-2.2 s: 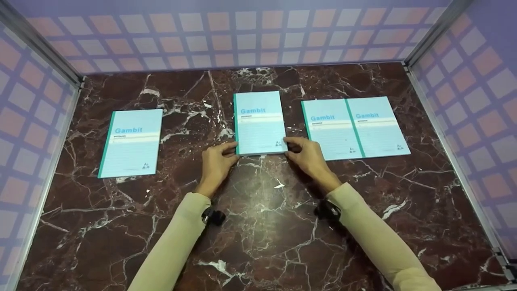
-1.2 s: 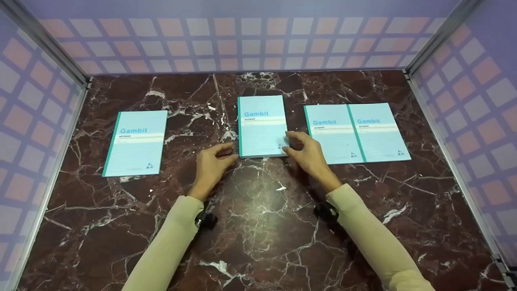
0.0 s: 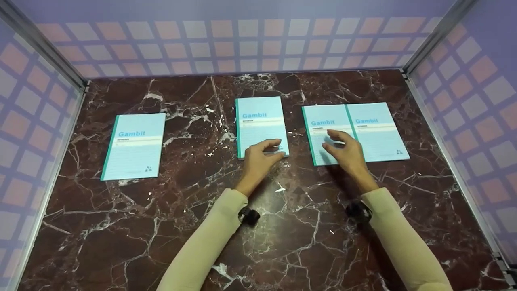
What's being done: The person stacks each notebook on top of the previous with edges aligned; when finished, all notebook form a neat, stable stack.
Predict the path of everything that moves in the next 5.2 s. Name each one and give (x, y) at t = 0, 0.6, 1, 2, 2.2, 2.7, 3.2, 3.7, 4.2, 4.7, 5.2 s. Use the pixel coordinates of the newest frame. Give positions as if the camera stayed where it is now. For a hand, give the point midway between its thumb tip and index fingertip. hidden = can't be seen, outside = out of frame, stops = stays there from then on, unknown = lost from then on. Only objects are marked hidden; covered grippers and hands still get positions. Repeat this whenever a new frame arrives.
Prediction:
light blue Gambit notebook: (330, 133) (330, 133) (330, 133) (332, 134) (331, 134) (331, 133) (328, 132) (327, 132) (315, 130) (301, 122) (281, 119)
left hand: (280, 144) (297, 146) (307, 150) (315, 152) (313, 151) (315, 147) (309, 144) (304, 142) (293, 144) (276, 141) (257, 142)
right hand: (323, 135) (343, 138) (350, 144) (347, 149) (345, 150) (343, 150) (346, 147) (345, 148) (338, 144) (323, 136) (303, 133)

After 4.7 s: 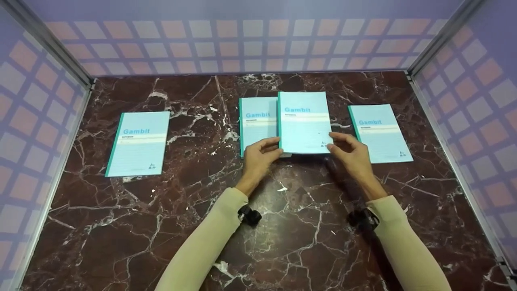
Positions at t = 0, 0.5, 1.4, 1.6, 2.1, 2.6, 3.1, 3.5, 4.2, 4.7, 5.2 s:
light blue Gambit notebook: (305, 122) (284, 119) (264, 124) stops
left hand: (279, 141) (260, 141) (242, 147) (242, 146) (241, 147) (242, 149) (241, 149) (241, 149) (241, 148) (228, 142) (194, 136)
right hand: (326, 137) (306, 133) (285, 138) (285, 139) (284, 142) (285, 145) (285, 145) (285, 145) (285, 141) (272, 135) (245, 136)

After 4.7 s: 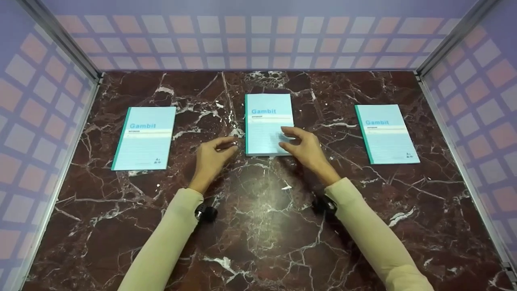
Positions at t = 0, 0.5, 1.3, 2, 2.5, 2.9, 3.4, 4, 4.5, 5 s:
light blue Gambit notebook: (145, 137) (145, 137) (145, 137) (145, 137) (146, 138) (145, 138) (145, 137) (146, 138) (155, 135) (174, 129)
left hand: (233, 139) (200, 132) (138, 142) (113, 153) (115, 157) (115, 156) (113, 154) (115, 156) (125, 153) (145, 149)
right hand: (278, 133) (251, 133) (198, 144) (169, 150) (161, 158) (163, 157) (168, 151) (171, 149) (181, 144) (198, 142)

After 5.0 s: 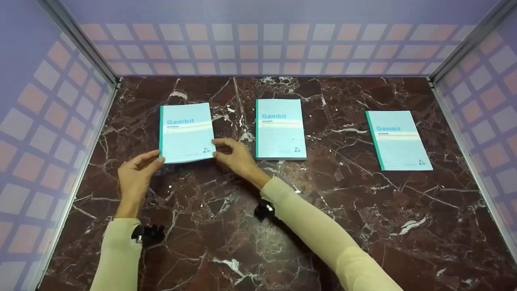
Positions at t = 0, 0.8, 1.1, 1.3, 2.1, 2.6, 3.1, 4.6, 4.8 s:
light blue Gambit notebook: (187, 133) (222, 126) (236, 126) (245, 126) (276, 124) (281, 124) stops
left hand: (159, 151) (195, 147) (210, 146) (220, 145) (251, 142) (257, 142) (258, 144) (256, 149) (257, 149)
right hand: (210, 146) (245, 142) (257, 142) (266, 142) (296, 141) (302, 142) (302, 143) (301, 148) (300, 148)

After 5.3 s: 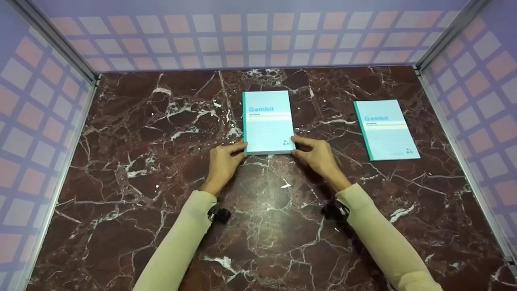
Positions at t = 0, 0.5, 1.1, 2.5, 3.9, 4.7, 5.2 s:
left hand: (245, 144) (245, 144) (256, 137) (338, 141) (364, 146) (364, 140) (360, 136)
right hand: (289, 141) (290, 141) (308, 132) (397, 133) (404, 144) stops

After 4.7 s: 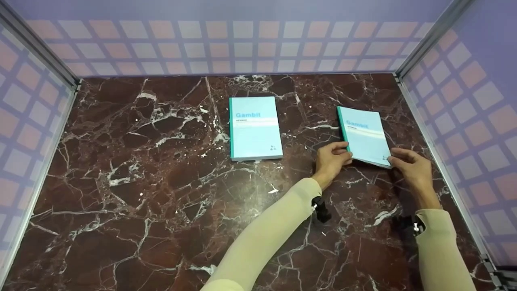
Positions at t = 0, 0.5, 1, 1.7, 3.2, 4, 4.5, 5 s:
light blue Gambit notebook: (365, 136) (363, 133) (361, 128) (327, 116) (256, 120) (254, 125) stops
left hand: (348, 145) (345, 141) (337, 138) (302, 133) (233, 141) (231, 146) stops
right hand: (387, 150) (385, 148) (382, 142) (349, 133) (279, 134) (275, 140) (276, 144) (276, 146)

